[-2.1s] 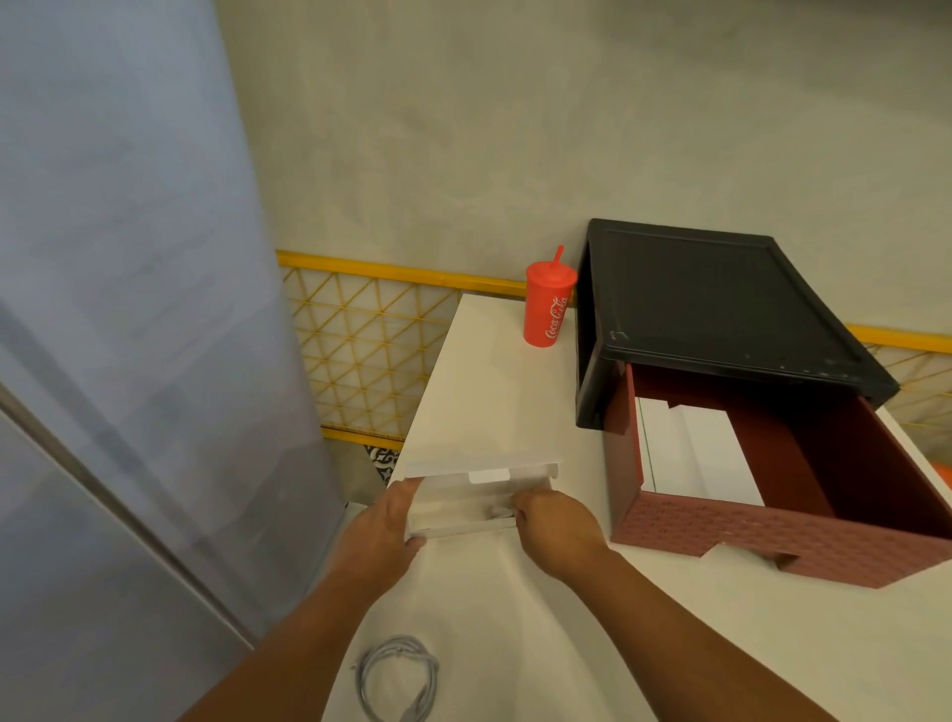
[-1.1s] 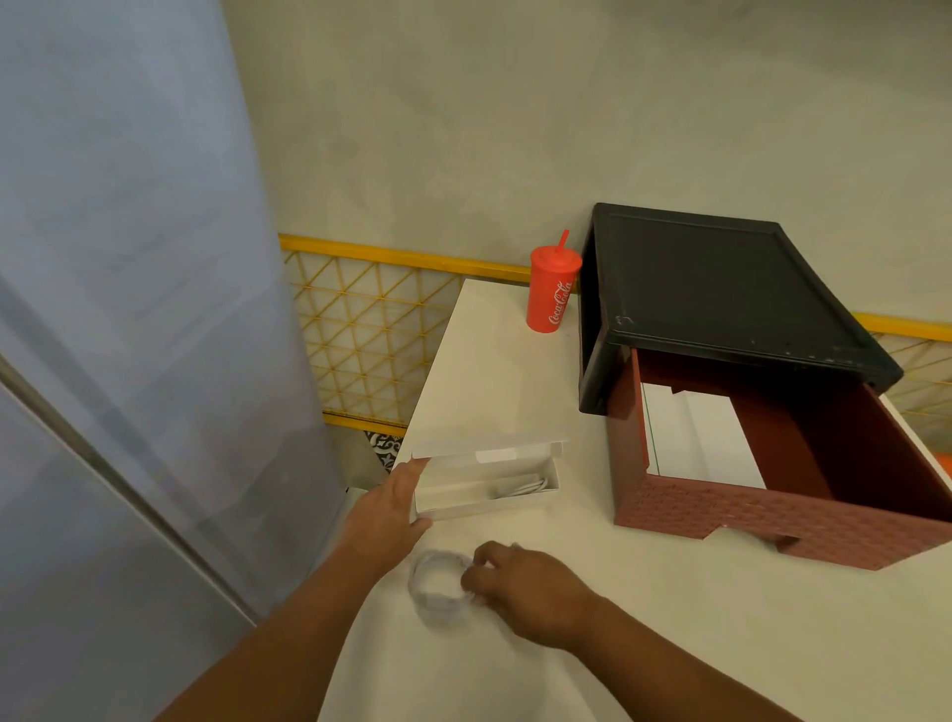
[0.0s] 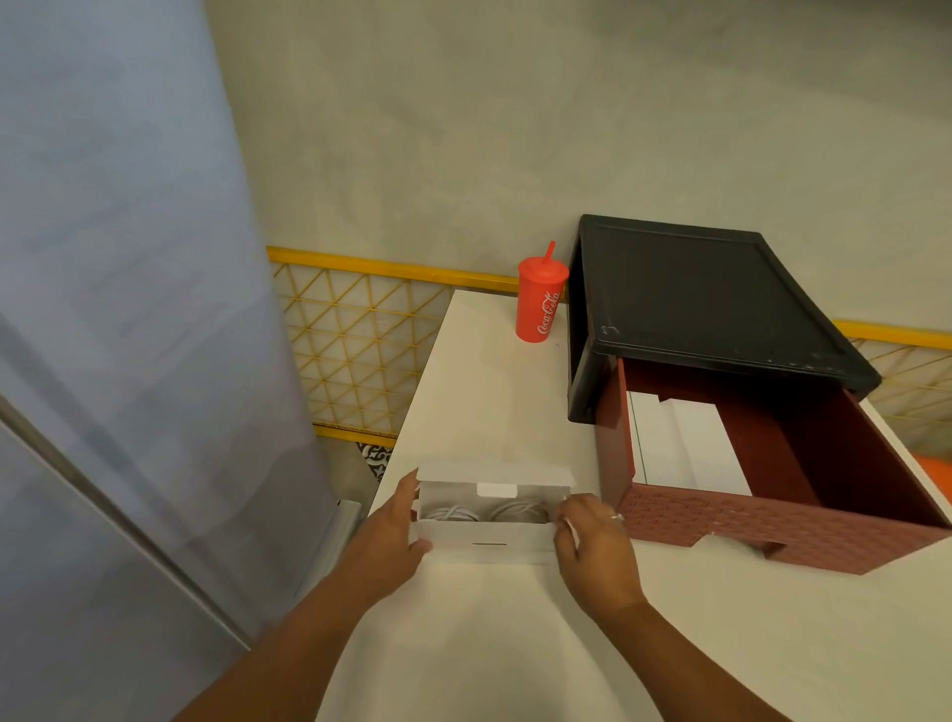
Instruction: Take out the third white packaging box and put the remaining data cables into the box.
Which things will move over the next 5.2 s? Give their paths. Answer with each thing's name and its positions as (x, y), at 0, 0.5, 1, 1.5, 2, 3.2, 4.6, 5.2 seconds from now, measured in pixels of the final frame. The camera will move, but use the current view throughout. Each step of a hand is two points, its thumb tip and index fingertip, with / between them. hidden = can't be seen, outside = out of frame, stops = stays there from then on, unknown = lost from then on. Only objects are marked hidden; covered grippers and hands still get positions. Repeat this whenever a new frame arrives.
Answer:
white cardboard packaging box: (491, 521) (493, 518) (490, 521) (491, 543) (487, 561) (475, 542) (832, 357) (833, 389)
left hand: (433, 536)/(420, 466) (431, 534)/(416, 455) (424, 527)/(418, 463) (429, 522)/(420, 473) (454, 519)/(409, 487) (464, 523)/(424, 491) (784, 365)/(806, 281) (852, 393)/(780, 355)
right hand: (565, 526)/(548, 523) (559, 510)/(546, 483) (540, 504)/(554, 471) (540, 526)/(545, 514) (532, 555)/(555, 568) (477, 614)/(471, 524) (872, 343)/(807, 310) (854, 382)/(838, 365)

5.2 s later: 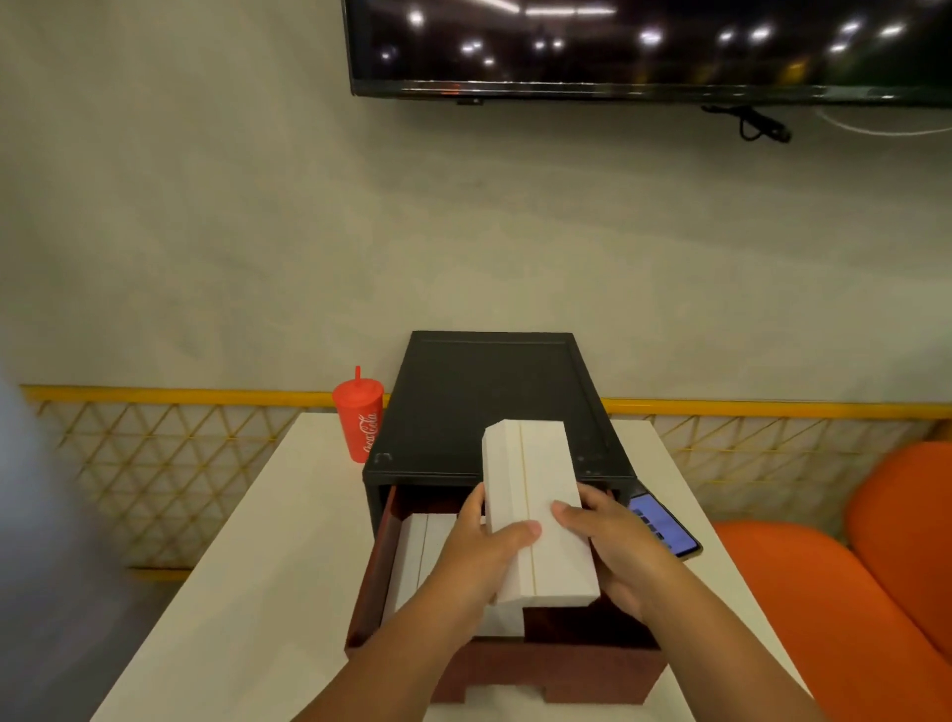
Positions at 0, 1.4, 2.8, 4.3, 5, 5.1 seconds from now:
white cardboard packaging box: (537, 511) (555, 580) (549, 562) (517, 516) hidden hidden
dark red plastic drawer: (509, 606) (509, 606) (509, 606) (501, 541) (495, 521) (495, 517)
left hand: (541, 516)/(499, 478) (498, 630)/(480, 557) (468, 542)/(468, 500) (422, 558)/(414, 467) (414, 502)/(416, 454) (415, 498)/(417, 456)
right hand: (547, 503)/(548, 482) (534, 596)/(579, 546) (500, 615)/(519, 550) (494, 548)/(525, 480) (584, 511)/(584, 457) (580, 508)/(584, 458)

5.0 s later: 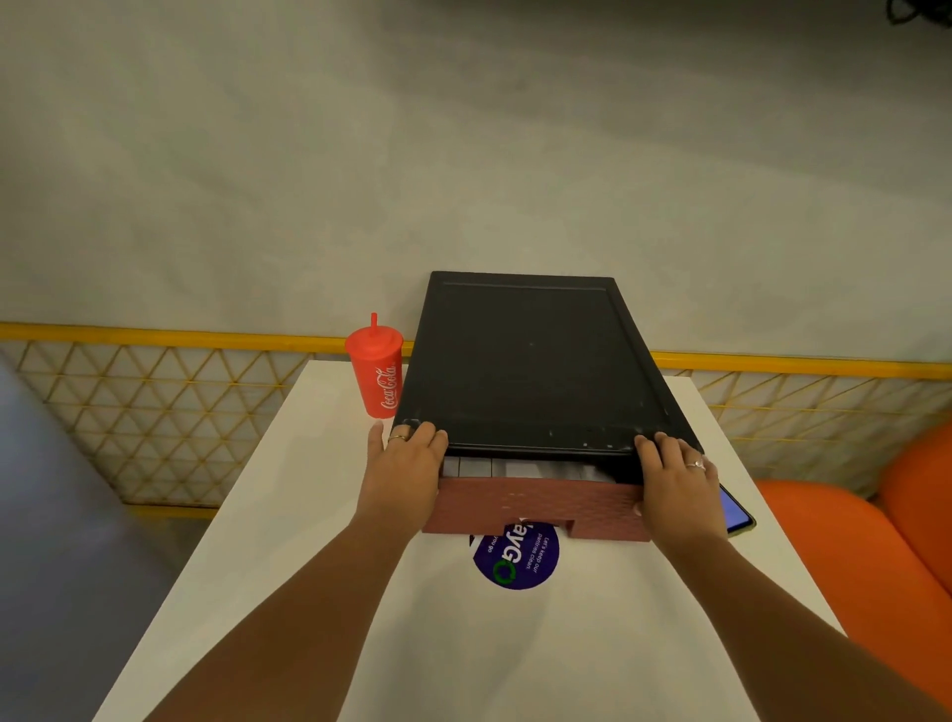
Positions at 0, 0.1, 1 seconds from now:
right hand: (637, 487)/(639, 427) (632, 484)/(639, 429) (614, 489)/(638, 428)

